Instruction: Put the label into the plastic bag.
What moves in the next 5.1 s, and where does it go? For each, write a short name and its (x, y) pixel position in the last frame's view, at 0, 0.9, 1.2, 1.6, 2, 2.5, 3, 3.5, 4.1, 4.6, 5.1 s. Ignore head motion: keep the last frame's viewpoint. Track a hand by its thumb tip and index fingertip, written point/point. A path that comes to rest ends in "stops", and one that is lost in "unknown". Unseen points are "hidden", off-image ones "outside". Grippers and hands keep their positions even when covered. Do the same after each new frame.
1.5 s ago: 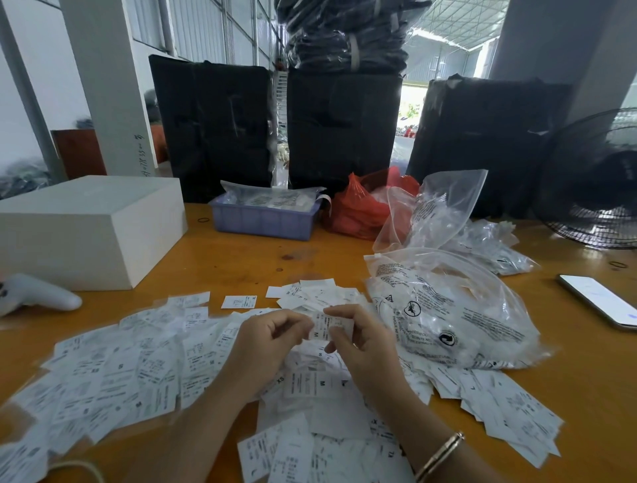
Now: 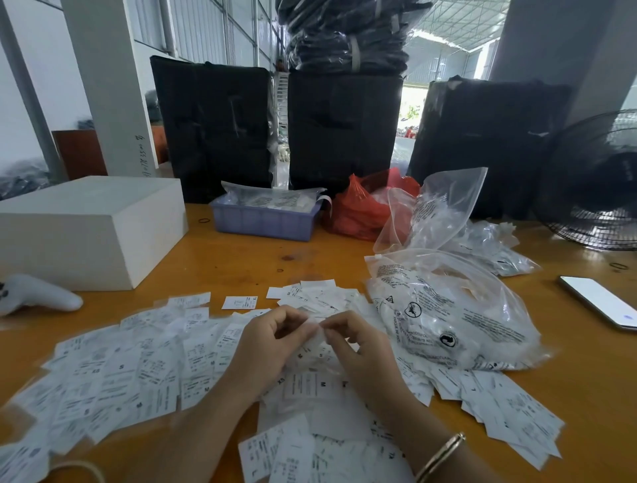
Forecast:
white printed label: (316, 336) (238, 316) hidden hidden hidden hidden hidden hidden hidden hidden hidden
small clear plastic bag: (314, 339) (238, 317) hidden hidden hidden hidden hidden hidden hidden hidden hidden
small clear plastic bag: hidden hidden hidden (432, 283) (319, 315) (301, 325) (303, 323) (315, 330) (314, 347) (316, 329) (322, 344)
left hand: (316, 323)/(315, 325) (247, 314)/(246, 300) (241, 314)/(246, 298) (306, 334)/(318, 330) (323, 325)/(313, 293) (296, 309)/(298, 311) (289, 300)/(301, 299) (283, 320)/(301, 313) (317, 336)/(314, 296) (301, 312)/(305, 312) (324, 334)/(318, 328)
right hand: (325, 328)/(320, 326) (428, 275)/(413, 264) (423, 301)/(430, 314) (425, 276)/(425, 282) (329, 320)/(327, 318) (324, 337)/(315, 328) (313, 351)/(309, 340) (347, 333)/(330, 326) (316, 338)/(313, 337) (326, 330)/(322, 327) (357, 303)/(368, 280)

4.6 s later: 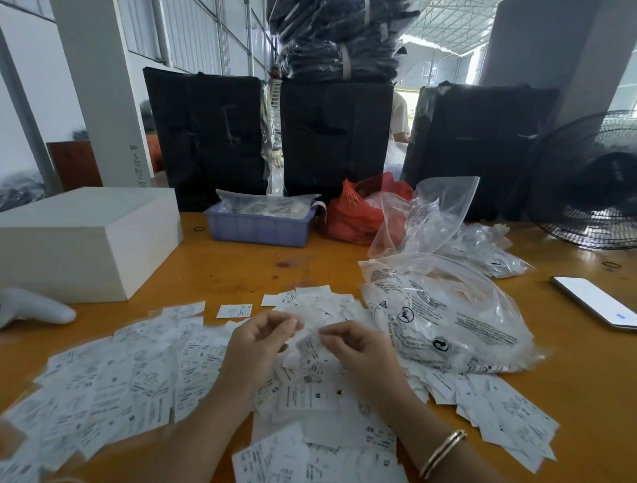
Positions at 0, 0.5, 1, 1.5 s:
small clear plastic bag: (310, 337) (316, 352) (310, 349) (312, 341)
white printed label: hidden (346, 308) (333, 326) (319, 330)
left hand: (294, 320)/(299, 319) (317, 341)/(311, 336) (308, 333)/(307, 330) (305, 326)/(306, 322)
right hand: (320, 337)/(316, 334) (349, 309)/(360, 286) (343, 324)/(337, 313) (329, 326)/(331, 319)

